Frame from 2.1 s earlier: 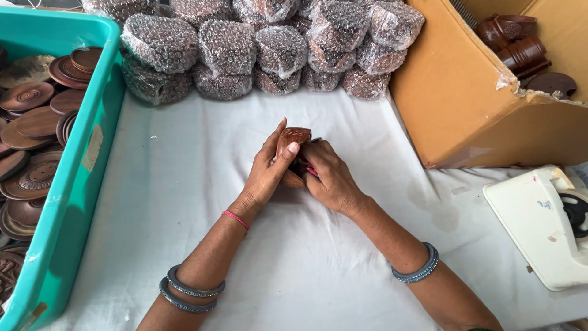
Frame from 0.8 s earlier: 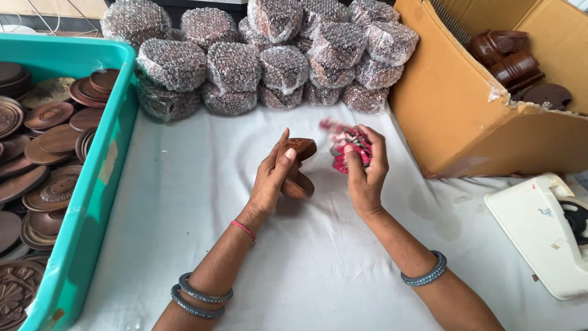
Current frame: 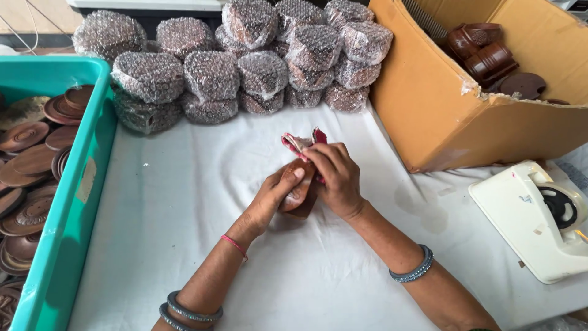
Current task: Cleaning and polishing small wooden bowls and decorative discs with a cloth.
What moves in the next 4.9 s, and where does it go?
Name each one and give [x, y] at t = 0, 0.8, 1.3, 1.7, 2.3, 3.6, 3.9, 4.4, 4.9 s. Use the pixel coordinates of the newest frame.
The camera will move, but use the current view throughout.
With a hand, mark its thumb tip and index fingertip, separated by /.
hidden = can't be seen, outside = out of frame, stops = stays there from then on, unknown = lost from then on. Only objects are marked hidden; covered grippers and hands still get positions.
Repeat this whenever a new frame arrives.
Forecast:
small carved wooden bowl: [299, 188] [278, 173] [283, 172] [281, 172] [274, 173] [296, 193] [294, 189] [285, 176] [285, 179]
pink patterned cloth: [305, 145] [304, 157] [295, 198] [309, 165] [308, 181] [307, 159] stops
left hand: [298, 170]/[301, 162] [277, 156]/[279, 150] [281, 157]/[282, 148] [280, 157]/[282, 152] [263, 152]/[277, 156] [305, 182]/[287, 154] [300, 180]/[284, 153] [278, 161]/[267, 149] [282, 163]/[285, 153]
right hand: [312, 167]/[308, 147] [302, 196]/[288, 181] [295, 202]/[283, 189] [298, 197]/[290, 183] [304, 186]/[298, 174] [308, 171]/[310, 148] [308, 170]/[309, 147] [309, 170]/[310, 151] [302, 190]/[289, 172]

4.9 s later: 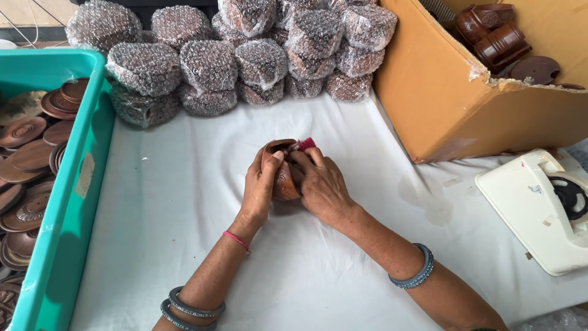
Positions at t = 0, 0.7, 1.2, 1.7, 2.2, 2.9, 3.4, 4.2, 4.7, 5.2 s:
small carved wooden bowl: [282, 171] [282, 168] [295, 181] [302, 174] [299, 179] [283, 164] [290, 161] [291, 159] [295, 181] [292, 179]
pink patterned cloth: [304, 146] [336, 146] [305, 152] [317, 156] [311, 147] [294, 168] [296, 193] [311, 181] [307, 145] [304, 148]
left hand: [279, 154]/[282, 145] [267, 150]/[276, 149] [305, 169]/[292, 152] [308, 178]/[296, 146] [295, 163]/[298, 157] [273, 148]/[284, 143] [294, 164]/[276, 133] [289, 162]/[276, 125] [300, 163]/[295, 148] [297, 163]/[289, 145]
right hand: [301, 182]/[287, 164] [325, 152]/[327, 138] [309, 168]/[304, 140] [312, 167]/[306, 151] [314, 159]/[315, 139] [305, 182]/[289, 159] [296, 185]/[289, 181] [318, 147]/[305, 147] [306, 156]/[311, 138] [305, 157]/[309, 142]

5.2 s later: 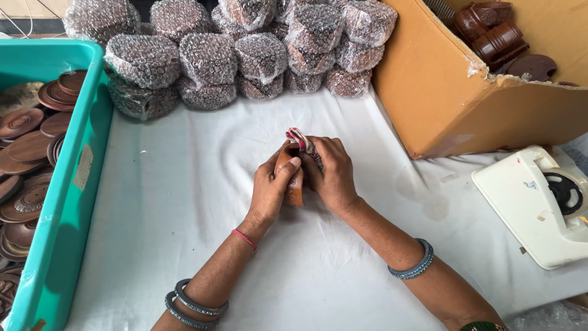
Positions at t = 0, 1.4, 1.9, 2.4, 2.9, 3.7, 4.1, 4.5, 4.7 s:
small carved wooden bowl: [291, 177] [281, 164] [280, 164] [284, 169] [300, 172] [296, 164] [293, 164] stops
pink patterned cloth: [303, 145] hidden [322, 151] [307, 178] [319, 157] [325, 137] [323, 149] [311, 191] [313, 177]
left hand: [296, 161]/[288, 142] [278, 152]/[268, 135] [270, 148]/[270, 137] [281, 158]/[277, 134] [296, 161]/[308, 155] [288, 153]/[302, 143] [288, 160]/[294, 140] [281, 154]/[284, 139] [269, 148]/[286, 135]
right hand: [304, 154]/[308, 139] [301, 184]/[290, 175] [326, 151]/[318, 140] [302, 161]/[303, 151] [317, 155]/[322, 146] [313, 167]/[302, 152] [311, 176]/[302, 160] [308, 181]/[300, 173] [308, 167]/[303, 154]

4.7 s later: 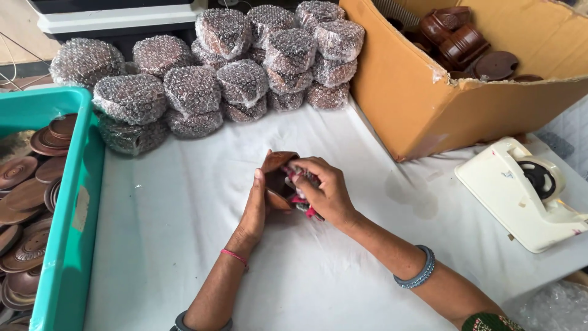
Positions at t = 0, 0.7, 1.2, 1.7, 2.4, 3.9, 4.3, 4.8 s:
small carved wooden bowl: [278, 180] [278, 182] [276, 187] [278, 199] [283, 194] [269, 183] stops
pink patterned cloth: [302, 190] [291, 210] [297, 183] [283, 168] [293, 162] [281, 203] [294, 164] [280, 204]
left hand: [256, 169]/[271, 152] [263, 170]/[271, 153] [261, 169]/[271, 156] [272, 171]/[274, 168] [279, 173]/[287, 166] [272, 173]/[267, 155] stops
right hand: [296, 182]/[290, 170] [289, 206]/[271, 195] [306, 185]/[299, 184] [295, 175]/[275, 158] [304, 170]/[294, 148] [287, 200]/[278, 198] [288, 193]/[279, 192] [288, 199]/[276, 195]

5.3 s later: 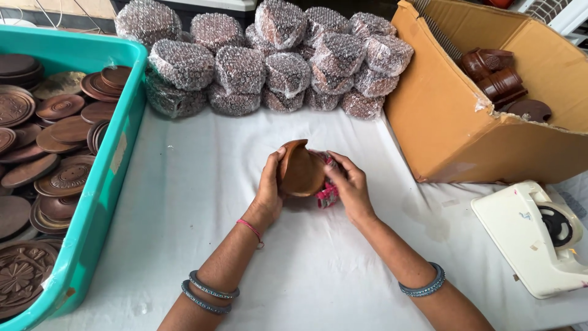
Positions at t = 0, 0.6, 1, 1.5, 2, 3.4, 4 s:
small carved wooden bowl: [302, 169] [294, 160] [283, 149] [310, 163] [339, 144] [339, 144] [302, 158]
pink patterned cloth: [328, 186] [319, 187] [313, 194] [357, 170] [342, 172] [348, 182] [347, 177]
left hand: [280, 150]/[296, 149] [268, 144]/[275, 147] [260, 145]/[256, 145] [298, 154]/[280, 140] [391, 223]/[397, 209] [495, 259]/[473, 184] [293, 164]/[279, 158]
right hand: [329, 167]/[327, 152] [322, 169]/[321, 152] [310, 181]/[309, 164] [360, 155]/[359, 147] [342, 170]/[341, 156] [347, 179]/[344, 166] [346, 176]/[342, 161]

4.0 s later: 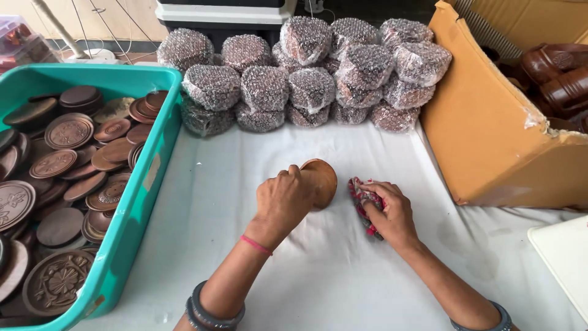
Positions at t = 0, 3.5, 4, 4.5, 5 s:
small carved wooden bowl: [316, 184] [299, 191] stops
pink patterned cloth: [367, 204] [357, 195] [356, 197] [352, 194] [350, 197]
left hand: [307, 190]/[294, 183] [271, 253]/[276, 244] unknown
right hand: [366, 203]/[361, 186] [354, 210]/[350, 192] [352, 210]/[349, 192] [350, 212]/[348, 193] [345, 212]/[345, 194]

